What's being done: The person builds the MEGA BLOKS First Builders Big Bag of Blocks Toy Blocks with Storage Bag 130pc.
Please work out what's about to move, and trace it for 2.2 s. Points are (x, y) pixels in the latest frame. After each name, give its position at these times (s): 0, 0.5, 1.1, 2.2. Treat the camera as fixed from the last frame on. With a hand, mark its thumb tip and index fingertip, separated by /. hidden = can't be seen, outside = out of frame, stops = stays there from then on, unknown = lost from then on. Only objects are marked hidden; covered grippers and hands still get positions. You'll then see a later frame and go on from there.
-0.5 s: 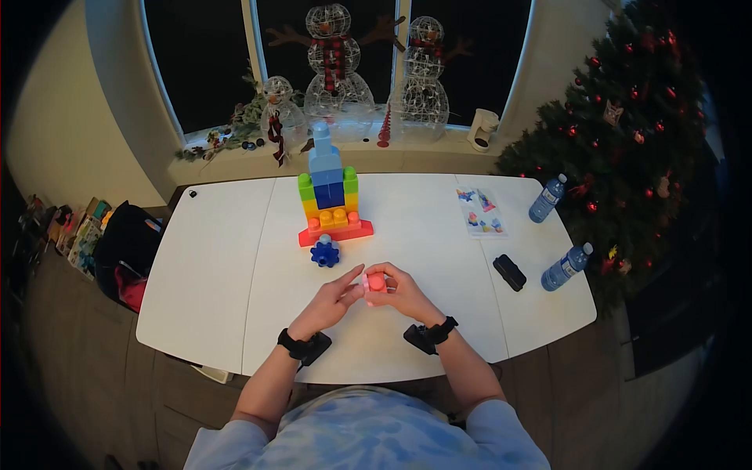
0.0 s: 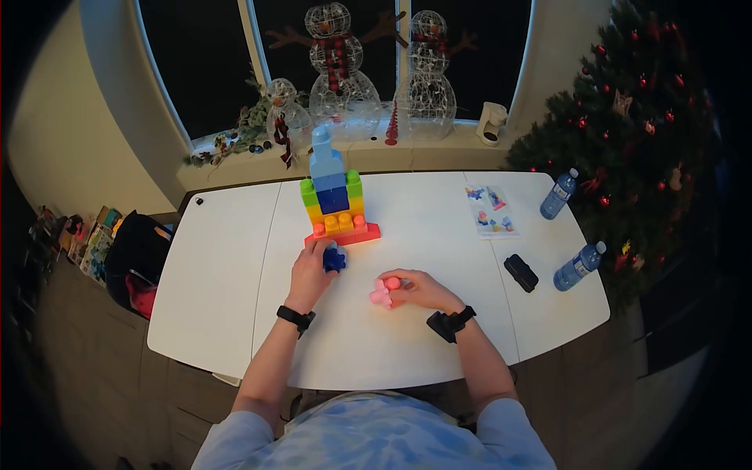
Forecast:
blue gear block: (333, 257) (321, 228) stops
pink flower gear block: (385, 291) (389, 287) (388, 288) (349, 220)
left hand: (335, 272)/(331, 240) (323, 241)/(312, 210) (330, 236)/(321, 204) (327, 246)/(319, 208)
right hand: (389, 293)/(381, 279) (393, 275)/(393, 264) (395, 278)/(396, 271) (350, 210)/(349, 207)

